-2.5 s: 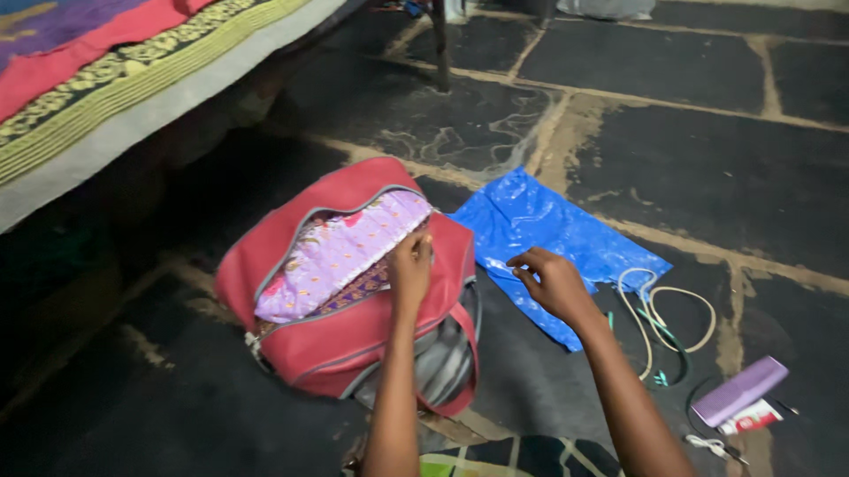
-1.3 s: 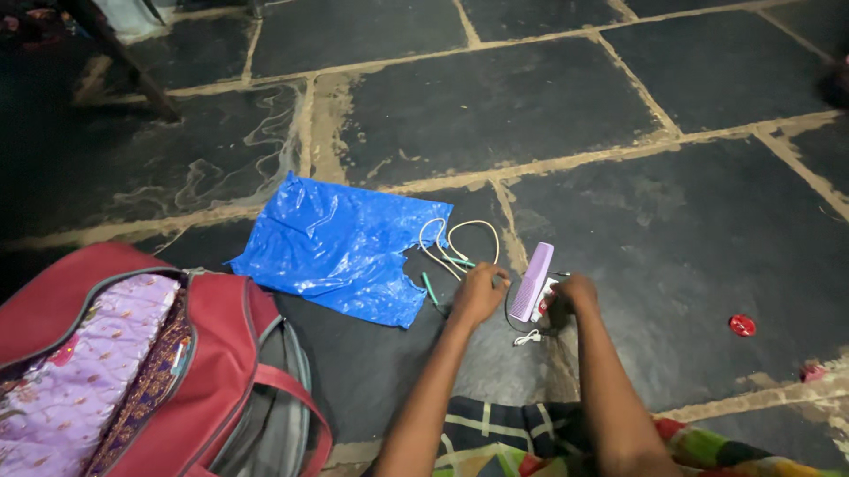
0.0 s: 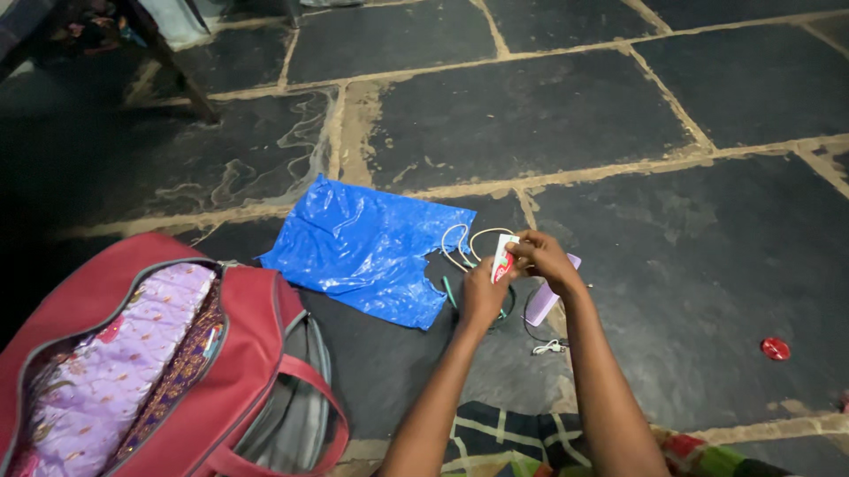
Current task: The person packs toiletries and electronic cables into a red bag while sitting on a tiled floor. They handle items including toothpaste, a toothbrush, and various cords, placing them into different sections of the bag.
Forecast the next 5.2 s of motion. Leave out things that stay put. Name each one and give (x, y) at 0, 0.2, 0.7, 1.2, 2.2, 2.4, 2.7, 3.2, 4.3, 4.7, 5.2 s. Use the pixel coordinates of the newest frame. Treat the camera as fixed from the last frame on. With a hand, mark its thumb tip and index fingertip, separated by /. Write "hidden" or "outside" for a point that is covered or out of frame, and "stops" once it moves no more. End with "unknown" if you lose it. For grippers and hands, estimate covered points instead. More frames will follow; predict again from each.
red and white toothpaste tube: (504, 258) (494, 254) (450, 252) (372, 273) (84, 345) (67, 364) (51, 414) (148, 405) (152, 471) outside hidden
red travel bag: (162, 368) (162, 368) (162, 368) (162, 368) (162, 368) (163, 393) (165, 392) (169, 393) (186, 378) stops
left hand: (513, 272)/(501, 262) (500, 265)/(495, 256) (454, 255)/(451, 263) (379, 258)/(400, 270) (186, 344)/(170, 336) (216, 368)/(197, 368) (254, 392)/(238, 381) (251, 406)/(219, 397) outside/(205, 447) outside/(179, 471) (165, 452)/(165, 445)
right hand: (510, 246)/(508, 243) (499, 245)/(490, 241) (457, 239)/(453, 241) (392, 239)/(382, 237) (208, 261)/(206, 243) (188, 279)/(186, 261) (150, 349)/(144, 323) (200, 357)/(198, 341) (216, 406)/(212, 401) (195, 422)/(193, 422) (182, 417)/(177, 415)

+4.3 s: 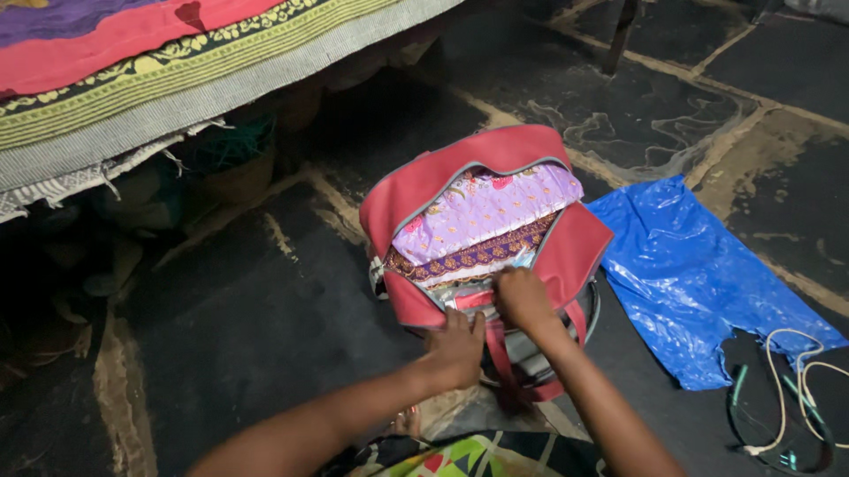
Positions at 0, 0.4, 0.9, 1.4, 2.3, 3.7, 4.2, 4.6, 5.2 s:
toothbrush in blue and white pack: (521, 260) (521, 260) (521, 260) (521, 260) (521, 260) (543, 250) (536, 252) hidden hidden
left hand: (474, 369)/(476, 310) (448, 312)/(446, 307) (458, 290)/(458, 285) (461, 293)/(462, 278) (448, 268)/(442, 265) (556, 260)/(547, 244) (540, 250)/(541, 249) (545, 261)/(537, 263) (552, 255)/(540, 260)
right hand: (500, 292)/(499, 286) (490, 291)/(487, 289) (488, 280)/(484, 275) (486, 293)/(487, 279) (485, 279)/(482, 270) (642, 274)/(646, 267) (577, 260)/(573, 251) (580, 260)/(578, 250) (604, 269)/(600, 261)

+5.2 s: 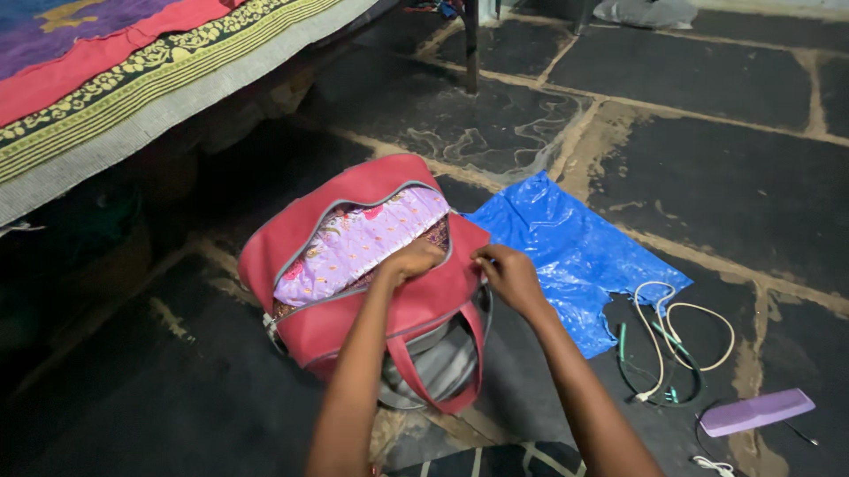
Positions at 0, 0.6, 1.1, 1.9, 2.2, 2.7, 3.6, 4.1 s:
short black cable: (699, 424) (699, 424) (699, 424) (699, 424) (699, 424) (732, 413) (758, 269) (759, 277)
left hand: (444, 258)/(435, 265) (445, 267)/(438, 264) (466, 235)/(453, 216) (660, 280)/(656, 270) (704, 304)/(702, 293) (722, 318)/(719, 308) (717, 310)/(736, 279) (688, 263)/(687, 256)
right hand: (480, 261)/(476, 255) (500, 263)/(497, 258) (506, 268)/(504, 264) (654, 331)/(656, 327) (744, 380)/(758, 376) (698, 418)/(713, 426) (742, 312)/(734, 313) (724, 330)/(718, 321)

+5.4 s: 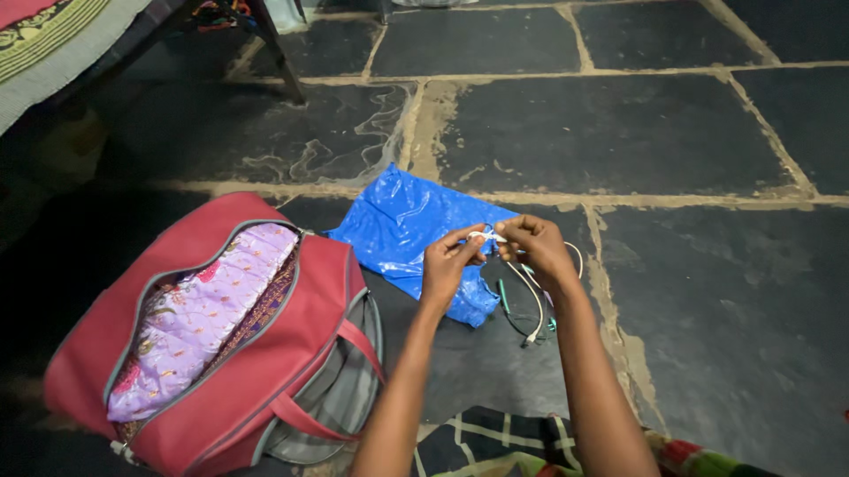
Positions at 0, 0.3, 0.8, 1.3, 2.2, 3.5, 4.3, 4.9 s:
short black cable: (486, 241) (476, 242) (471, 241) (451, 278) (429, 213) (456, 220) (459, 232) (448, 250)
small bundled white cable: (487, 236) (487, 235) (482, 233) (471, 227) (460, 220) (468, 221) (478, 230) (448, 240)
left hand: (479, 240)/(481, 227) (467, 230)/(474, 225) (465, 220)/(470, 225) (467, 213)/(472, 226) (475, 235)/(462, 220) (463, 240)/(467, 222) (466, 248)/(470, 239) (445, 247)/(444, 246)
right hand: (500, 228)/(502, 232) (479, 245)/(482, 224) (472, 238)/(484, 223) (480, 230)/(477, 218) (479, 220)/(475, 214) (484, 219)/(481, 210) (491, 206)/(503, 201) (498, 233)/(498, 229)

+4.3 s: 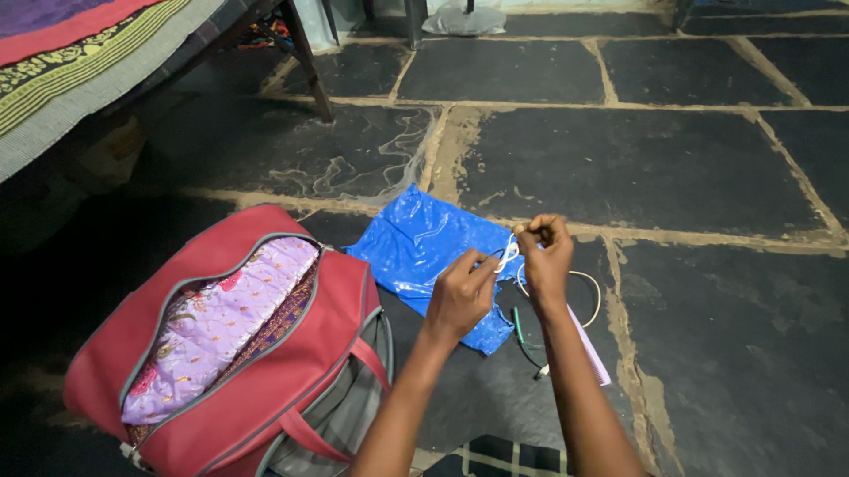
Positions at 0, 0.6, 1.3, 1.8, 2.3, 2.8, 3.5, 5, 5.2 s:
short black cable: (500, 257) (502, 278) (461, 262) (465, 248) (461, 245) (477, 245) (483, 254) (475, 258) (475, 260)
small bundled white cable: (508, 253) (473, 261) (465, 349) stops
left hand: (493, 269)/(498, 261) (469, 267)/(467, 265) (450, 269)/(458, 262) (442, 250)/(454, 235) (449, 244)/(462, 231) (476, 254)/(479, 246) (478, 259)/(489, 258) (475, 236)/(480, 232) (479, 236)/(486, 229)
right hand: (519, 229)/(531, 225) (522, 256)/(521, 251) (495, 276)/(494, 263) (480, 267)/(478, 266) (478, 261)/(474, 260) (488, 237)/(480, 241) (491, 243)/(482, 235) (486, 255)/(481, 251) (486, 254)/(482, 249)

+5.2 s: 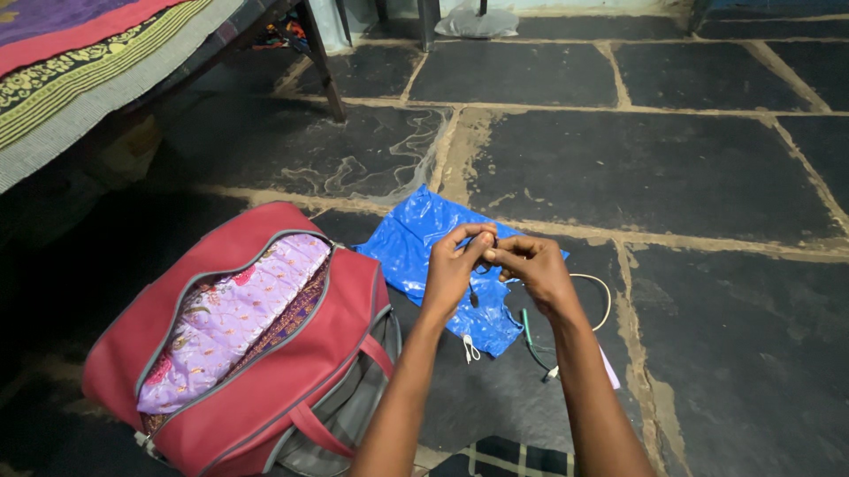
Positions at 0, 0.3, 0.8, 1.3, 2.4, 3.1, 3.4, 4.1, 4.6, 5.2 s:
short black cable: (482, 260) (490, 235) (489, 241) (494, 235) (480, 253) (459, 258) (480, 257) (487, 259) (454, 272) (442, 288)
left hand: (486, 236)/(493, 229) (475, 239)/(482, 232) (482, 237)/(495, 226) (485, 238)/(495, 228) (475, 237)/(483, 232) (430, 224)/(453, 213) (469, 233)/(488, 236) (479, 235)/(496, 236) (443, 234)/(453, 250) (433, 273)/(454, 272)
right hand: (492, 253)/(488, 248) (503, 244)/(502, 247) (489, 253)/(489, 254) (493, 249)/(490, 250) (489, 261)/(493, 260) (519, 263)/(514, 263) (500, 259)/(498, 255) (482, 239)/(487, 242) (489, 250)/(497, 247) (469, 350)/(480, 349)

